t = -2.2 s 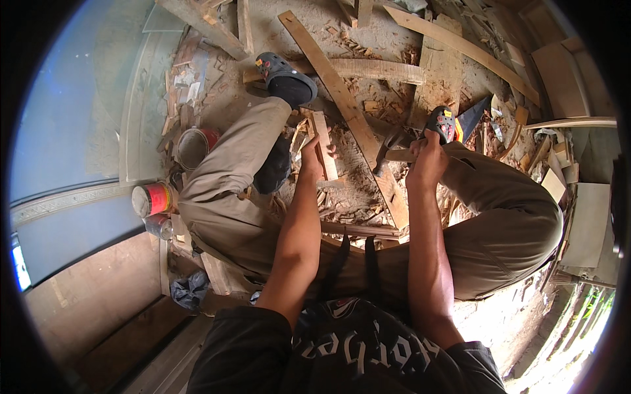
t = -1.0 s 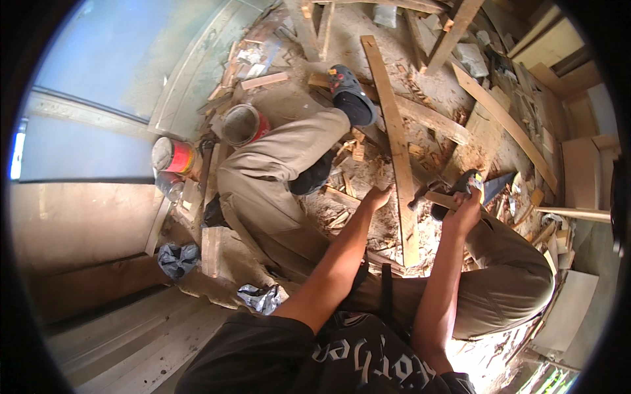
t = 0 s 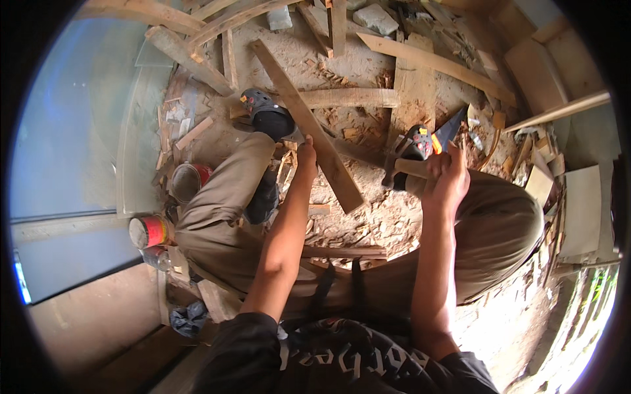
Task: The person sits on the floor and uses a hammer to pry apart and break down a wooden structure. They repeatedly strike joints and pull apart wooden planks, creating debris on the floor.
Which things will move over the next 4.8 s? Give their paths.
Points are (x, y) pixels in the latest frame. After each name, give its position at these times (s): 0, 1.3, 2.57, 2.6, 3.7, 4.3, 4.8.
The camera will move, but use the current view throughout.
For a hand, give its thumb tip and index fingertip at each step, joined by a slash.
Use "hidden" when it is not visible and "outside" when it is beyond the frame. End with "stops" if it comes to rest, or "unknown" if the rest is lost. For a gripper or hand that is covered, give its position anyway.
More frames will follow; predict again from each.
claw hammer with wooden handle: (407, 167) (376, 175) (337, 200) (337, 199) (337, 197) (327, 203) (333, 211)
long straight wooden plank: (309, 123) (298, 132) stops
left hand: (307, 135)/(316, 140) (308, 136)/(313, 139) (314, 144)/(317, 144) (314, 143)/(318, 144) (325, 139)/(327, 142) (323, 145)/(329, 147) (328, 152)/(329, 171)
right hand: (451, 142)/(447, 160) (386, 124)/(388, 144) (342, 173)/(342, 197) (364, 167)/(351, 191) (346, 210)/(351, 218) (333, 247)/(343, 239) (336, 251)/(330, 239)

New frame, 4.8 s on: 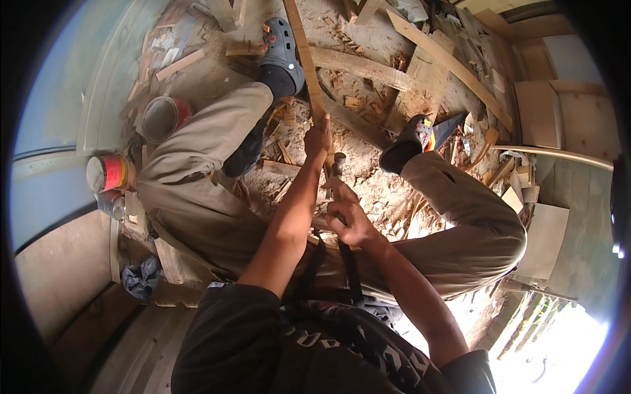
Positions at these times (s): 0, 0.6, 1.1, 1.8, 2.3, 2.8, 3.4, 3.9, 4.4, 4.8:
claw hammer with wooden handle: (335, 179) (335, 186) (345, 182) (354, 189) (368, 190) (351, 203) (356, 205) (388, 186) (356, 204) (367, 198)
long straight wooden plank: (314, 91) (319, 85) (315, 93) (322, 107) (327, 112) (322, 111) (327, 120) (334, 124) stops
left hand: (330, 116)/(322, 135) (326, 120)/(313, 129) (328, 122)/(324, 135) (339, 122)/(319, 114) (355, 134)/(330, 116) (349, 144)/(320, 126) (352, 145)/(318, 122) (346, 148)/(314, 126) (356, 146)/(328, 130) (356, 144)/(320, 126)
right hand: (329, 222)/(326, 208) (339, 187)/(334, 207) (341, 197)/(348, 192) (362, 202)/(356, 195) (381, 200)/(389, 198) (362, 201)/(368, 201) (363, 201)/(370, 199) (403, 188)/(401, 184) (373, 204)/(373, 201) (382, 196)/(381, 190)

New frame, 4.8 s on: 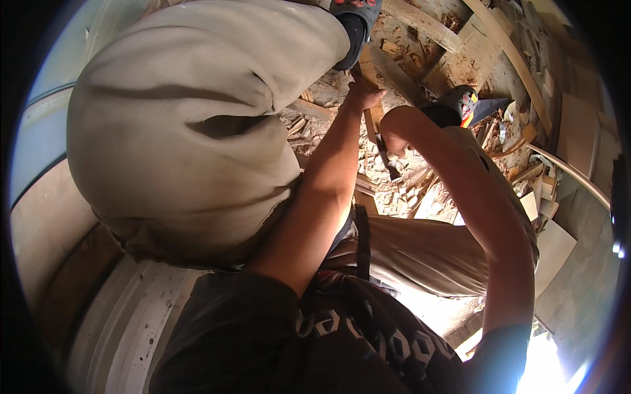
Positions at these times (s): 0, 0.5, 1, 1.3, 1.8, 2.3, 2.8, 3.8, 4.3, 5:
claw hammer with wooden handle: (387, 156) (385, 154) (381, 148) (381, 149) (376, 152) (386, 162) (391, 169) (403, 160) (427, 191) (417, 158)
long straight wooden plank: (366, 65) (366, 66) (366, 65) (361, 64) (362, 65) (362, 58) (361, 54) (368, 46) (376, 57) (366, 7)
left hand: (386, 93)/(347, 66) (384, 93)/(345, 67) (386, 95)/(350, 66) (383, 94)/(346, 67) (373, 94)/(338, 70) (381, 84)/(346, 65) (382, 81)/(370, 70) (390, 76)/(374, 66) (382, 84)/(355, 64) (436, 104)/(433, 109)
right hand: (405, 159)/(405, 150) (405, 155)/(406, 146) (400, 141)/(406, 136) (393, 144)/(400, 140) (388, 157)/(406, 160) (395, 178)/(396, 175) (391, 197)/(399, 195) (417, 179)/(405, 193) (433, 233)/(441, 225) (419, 190)/(429, 194)

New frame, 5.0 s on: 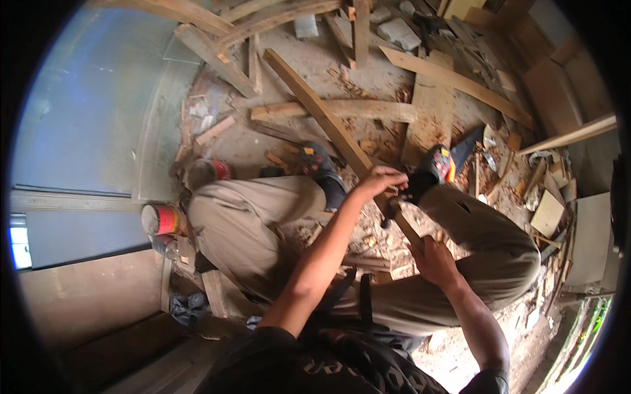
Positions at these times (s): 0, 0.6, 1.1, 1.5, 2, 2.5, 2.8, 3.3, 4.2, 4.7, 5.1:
claw hammer with wooden handle: (402, 224) (402, 231) (401, 233) (403, 235) (407, 238) (407, 224) (411, 209) (415, 211) (394, 225) (329, 207) (303, 201)
long straight wooden plank: (330, 123) (330, 123) (330, 123) (330, 123) (336, 128) (333, 128) (328, 131) (320, 131) (286, 151) (274, 171) (270, 169)
left hand: (404, 175)/(405, 180) (399, 200)/(400, 198) (395, 202)/(389, 205) (322, 148)/(334, 154) (362, 170)/(341, 164) (349, 164)/(352, 165) (332, 164)/(344, 166) (321, 155)/(350, 154) (282, 150)/(301, 148) (276, 173)/(297, 174) (278, 171)/(299, 172)
right hand: (412, 247)/(425, 248) (410, 250)/(422, 252) (409, 252)/(422, 254) (410, 252)/(423, 253) (411, 252)/(425, 255) (414, 242)/(425, 247) (419, 232)/(426, 235) (426, 228)/(426, 245) (396, 252)/(388, 240) (327, 220)/(337, 204) (307, 212)/(304, 190)

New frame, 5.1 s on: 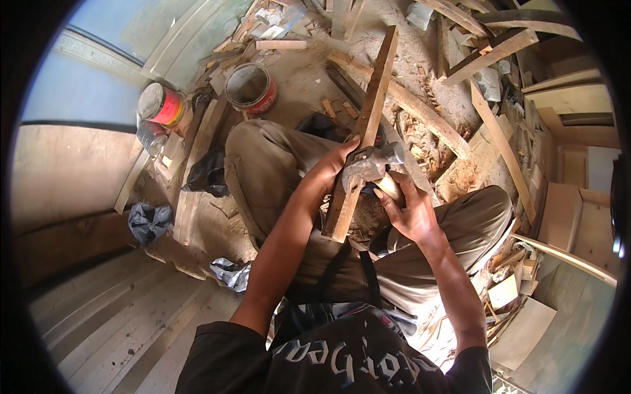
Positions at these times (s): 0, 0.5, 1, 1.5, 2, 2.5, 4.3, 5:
claw hammer with wooden handle: (385, 182) (372, 173) (379, 185) (404, 169) (455, 153) (383, 171) (466, 168) (451, 191)
long straight wooden plank: (367, 130) (361, 124) (382, 124) (423, 120) (453, 78) (418, 59) (449, 89) (443, 80)
left hand: (361, 133)/(375, 146) (344, 129)/(365, 136) (347, 140)/(353, 140) (391, 231)/(387, 206) (285, 32)/(355, 84) (262, 3)/(312, 52) (295, 84)/(388, 107) (309, 77)/(396, 107)
right hand: (383, 195)/(392, 173) (338, 184)/(366, 173) (364, 186)/(371, 190) (394, 163)/(386, 169) (442, 153)/(438, 161) (393, 180)/(390, 161) (434, 177)/(437, 148) (418, 187)/(424, 163)

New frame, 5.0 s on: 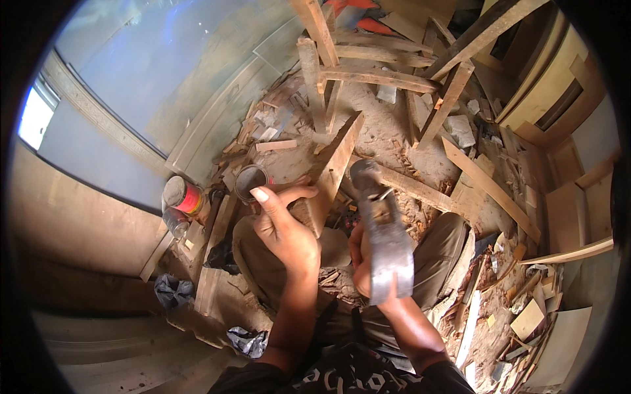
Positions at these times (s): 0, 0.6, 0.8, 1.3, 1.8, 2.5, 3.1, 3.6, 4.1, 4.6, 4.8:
claw hammer with wooden handle: (383, 236) (371, 201) (368, 215) (374, 169) (351, 151) (349, 168) (348, 168) (341, 246) (359, 260) (353, 248) (350, 248)
long straight wooden plank: (333, 167) (334, 170) (341, 167) (325, 171) (310, 182) (309, 175) (304, 182) (337, 207) (338, 214) (341, 212) (340, 208)
left hand: (258, 188)/(316, 191) (254, 199)/(316, 195) (264, 197)/(326, 195) (247, 196)/(303, 198) (238, 197)/(289, 205) (238, 194)/(281, 205) (240, 196)/(271, 189) (331, 276)/(334, 268) (330, 283)/(338, 271) (337, 279)/(339, 273) (336, 277)/(340, 269)
right hand: (353, 239)/(357, 222) (361, 214)/(357, 206) (361, 215)/(354, 214) (366, 168)/(377, 167) (348, 161)/(361, 150) (344, 177)/(356, 162) (339, 187)/(338, 165) (347, 258)/(347, 247) (357, 272)/(349, 260) (356, 262)/(365, 255) (352, 260)/(364, 255)

